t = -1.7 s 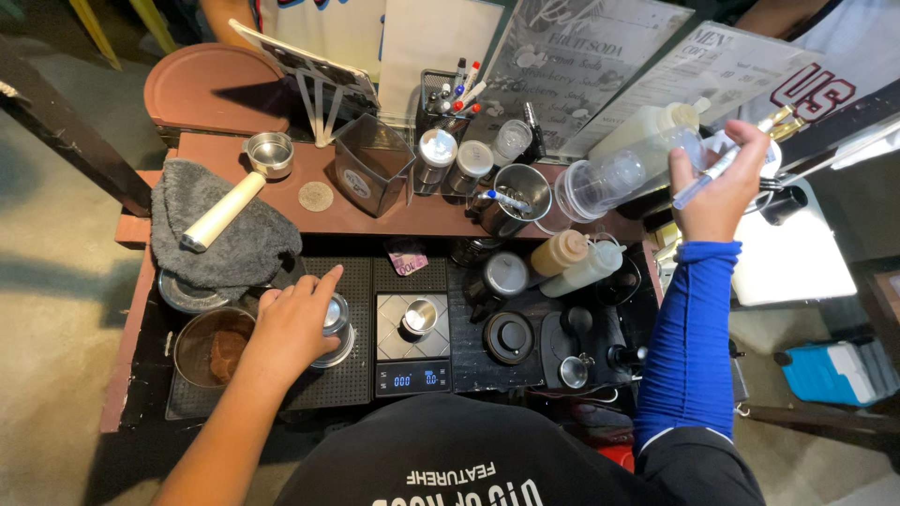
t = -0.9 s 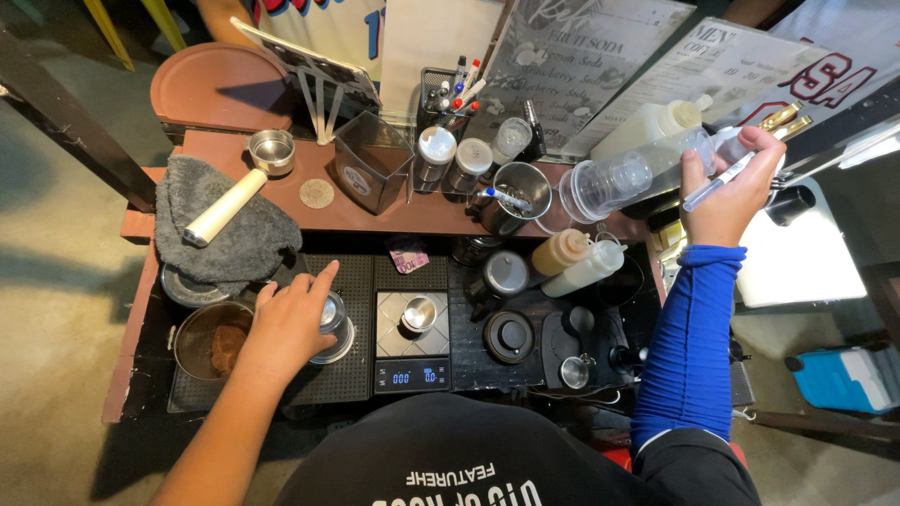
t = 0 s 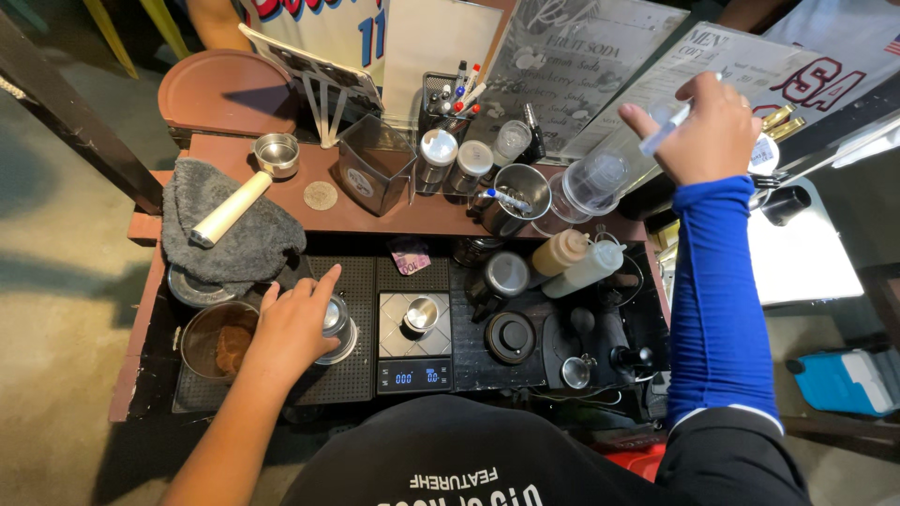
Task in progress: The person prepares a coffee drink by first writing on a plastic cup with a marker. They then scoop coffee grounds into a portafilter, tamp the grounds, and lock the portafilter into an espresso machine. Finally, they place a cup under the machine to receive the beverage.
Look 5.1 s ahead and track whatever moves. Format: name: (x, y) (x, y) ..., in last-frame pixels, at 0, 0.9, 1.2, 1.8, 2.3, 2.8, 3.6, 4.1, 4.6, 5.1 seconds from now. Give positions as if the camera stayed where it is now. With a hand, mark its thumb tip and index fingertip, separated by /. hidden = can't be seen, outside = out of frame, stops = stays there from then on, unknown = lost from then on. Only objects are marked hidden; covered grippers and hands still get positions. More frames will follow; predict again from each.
white marker pen: (675, 122) (665, 116) (680, 114) (673, 286) (538, 324) (606, 299) (655, 326) (446, 304) (307, 380) (258, 390)
clear plastic cup: (332, 327) (330, 325) (329, 327) (340, 220) (387, 252) (406, 292) (400, 262) (337, 267) stops
clear plastic cup: (633, 148) (625, 155) (630, 154) (661, 185) stops
left hand: (331, 347)/(335, 268) (330, 347)/(333, 269) (327, 349)/(331, 271) (302, 284)/(278, 248) (404, 341)/(424, 273) (425, 390)/(457, 288) (371, 327)/(432, 286) (236, 338)/(356, 329) outside unknown
right hand: (629, 120)/(686, 106) (623, 114)/(674, 96) (649, 111)/(693, 96) (681, 252)/(623, 214) (489, 314)/(466, 293) (509, 277)/(521, 301) (612, 343)/(550, 307) (403, 323)/(378, 314) (247, 414)/(237, 399) (234, 399)/(231, 401)

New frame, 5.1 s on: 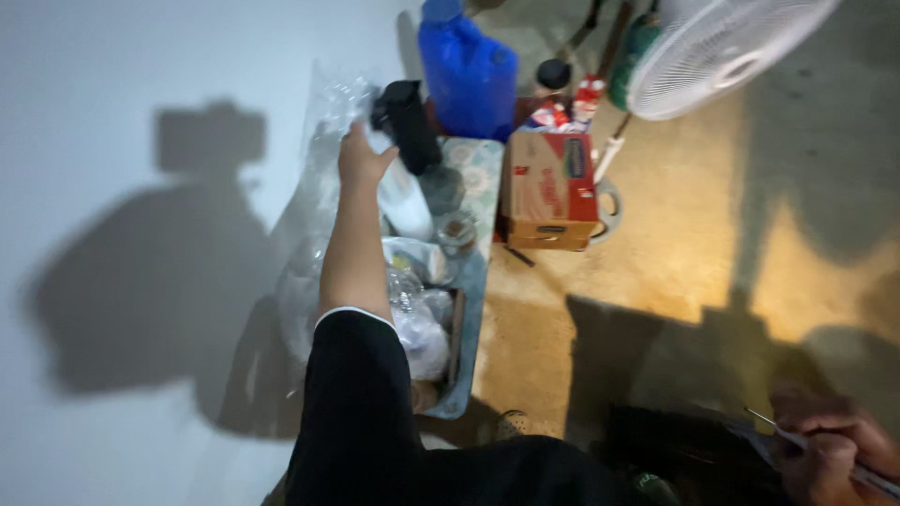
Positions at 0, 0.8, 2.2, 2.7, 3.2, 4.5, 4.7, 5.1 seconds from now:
white marker pen: (837, 461) (818, 487) hidden hidden outside hidden hidden hidden
tall clear plastic cup: hidden (575, 221) outside outside outside outside outside outside
tall clear plastic cup: hidden (577, 216) outside outside outside hidden hidden hidden
tall clear plastic cup: hidden (575, 221) outside outside outside outside outside outside
left hand: (403, 142)/(354, 101) (600, 337)/(609, 282) outside outside outside outside outside outside
right hand: (841, 444)/(802, 427) (741, 424)/(703, 387) outside outside outside unknown

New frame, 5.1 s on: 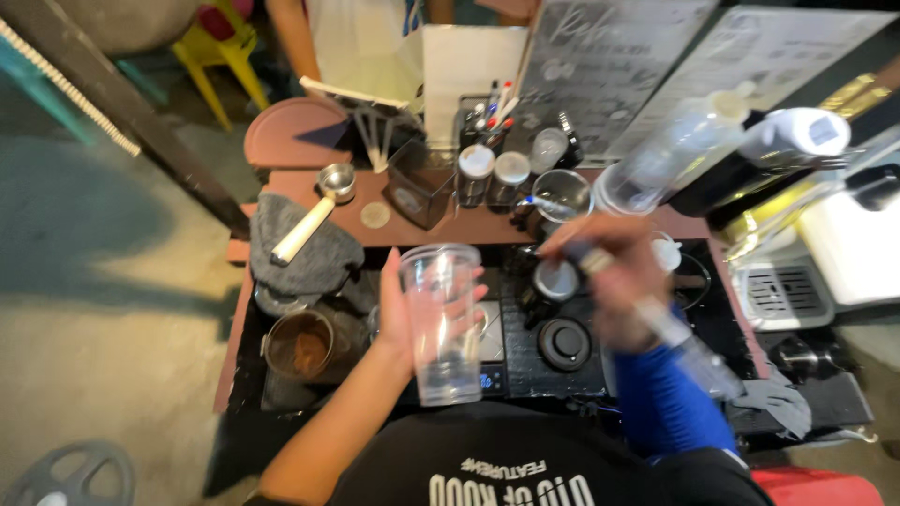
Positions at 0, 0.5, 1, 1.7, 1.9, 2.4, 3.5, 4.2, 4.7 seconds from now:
white marker pen: (654, 316) (647, 326) (640, 324) (639, 319) (643, 320) (646, 320) (634, 340) (637, 333) (688, 301)
tall clear plastic cup: (444, 323) (491, 325) (486, 325) (483, 324) (481, 326) (483, 327) (479, 327) (478, 329) (471, 310)
tall clear plastic cup: (444, 326) (489, 329) (484, 327) (480, 326) (478, 328) (481, 329) (478, 331) (475, 334) (466, 314)
left hand: (390, 249)/(461, 254) (452, 243)/(512, 246) (445, 245)/(504, 247) (442, 246)/(497, 243) (441, 246)/(497, 243) (441, 248)/(499, 245) (434, 249)/(495, 243) (436, 248)/(496, 248) (412, 246)/(462, 225)
right hand: (599, 264)/(585, 237) (540, 290)/(567, 319) (528, 288)/(560, 316) (524, 289)/(558, 314) (527, 289)/(559, 315) (528, 288)/(565, 316) (520, 303)/(554, 329) (520, 300)/(558, 324) (629, 271)/(611, 273)

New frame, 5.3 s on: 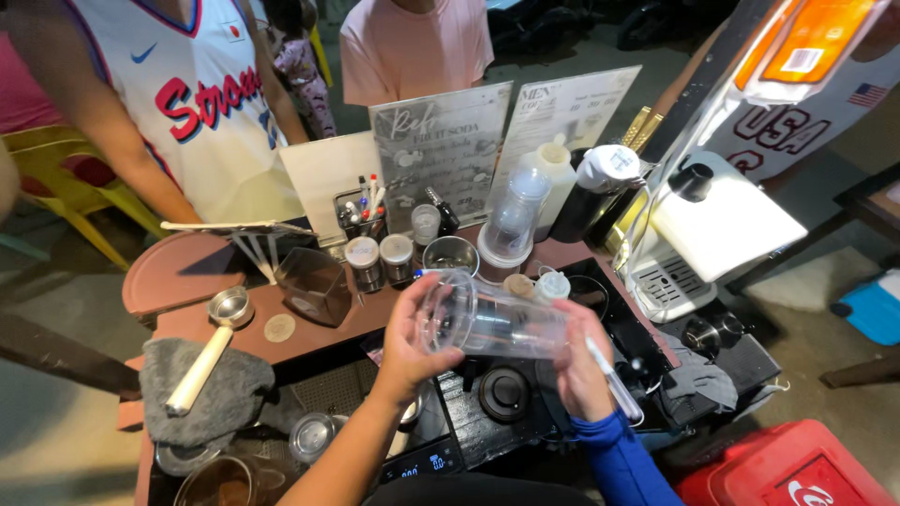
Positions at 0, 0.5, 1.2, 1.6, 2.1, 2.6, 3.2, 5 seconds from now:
white marker pen: (609, 374) (657, 138) (647, 398) (607, 401) (582, 396) (591, 414) (593, 394) hidden
tall clear plastic cup: (489, 319) (357, 331) (471, 342) (524, 351) (451, 370) (462, 352) (362, 405) (335, 445)
tall clear plastic cup: (506, 322) (593, 145) (525, 202) (525, 202) (525, 202) (525, 202) (525, 202) hidden
left hand: (458, 354)/(433, 276) (281, 353)/(289, 296) (411, 316)/(419, 293) (481, 312)/(485, 289) (437, 369)/(443, 342) (436, 347)/(453, 335) (329, 404)/(359, 376) (325, 464)/(341, 389)
right hand: (575, 320)/(557, 304) (613, 112)/(625, 84) (634, 335)/(621, 315) (562, 386)/(558, 340) (534, 382)/(539, 355) (548, 407)/(550, 382) (547, 382)/(544, 368) unknown

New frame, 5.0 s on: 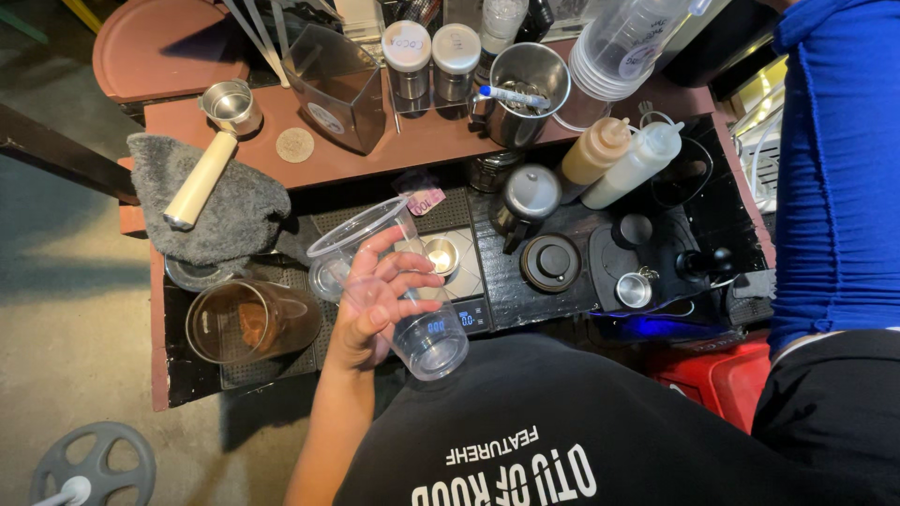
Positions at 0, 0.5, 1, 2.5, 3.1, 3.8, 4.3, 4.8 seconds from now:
white marker pen: hidden hidden hidden (718, 262) (696, 246) (660, 279) (719, 276) (748, 267)
tall clear plastic cup: (394, 291) (395, 288) (405, 293) (326, 217) (342, 247) (367, 282) stops
clear plastic cup: hidden hidden hidden (606, 181) (571, 188) (420, 209) (502, 254) (511, 258)
left hand: (384, 311)/(399, 229) (387, 309)/(401, 226) (397, 311)/(406, 232) (341, 298)/(259, 293) (358, 305)/(323, 278) (415, 236)/(400, 172) (481, 251)/(503, 194) (493, 256)/(513, 199)

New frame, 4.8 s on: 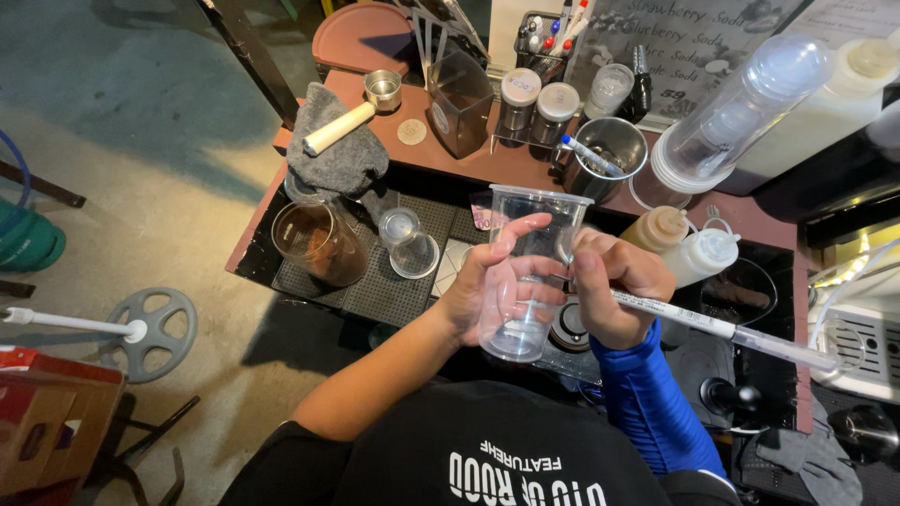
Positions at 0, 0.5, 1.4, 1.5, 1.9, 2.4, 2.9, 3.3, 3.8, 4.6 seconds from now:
white marker pen: (710, 326) (716, 326) (738, 319) (749, 316) (770, 400) (608, 338) (523, 329) (576, 288) (452, 273) (374, 258)
clear plastic cup: (529, 273) (531, 273) (538, 274) (536, 275) (336, 227) (398, 232) stops
left hand: (502, 240)/(547, 218) (507, 241)/(552, 221) (518, 242)/(560, 228) (512, 238)/(552, 225) (348, 250)/(350, 198) (521, 299)/(532, 269) (510, 337)/(492, 327) (346, 240)/(376, 246) (385, 260)/(410, 267) (337, 241)/(331, 250)
right hand: (584, 256)/(600, 289) (588, 255)/(608, 291) (625, 255)/(636, 290) (656, 269)/(650, 291) (707, 355)/(680, 367) (557, 331)/(581, 333) (525, 342)/(539, 335) (535, 293)/(521, 280) (431, 288)/(426, 275) (464, 260)/(432, 126)

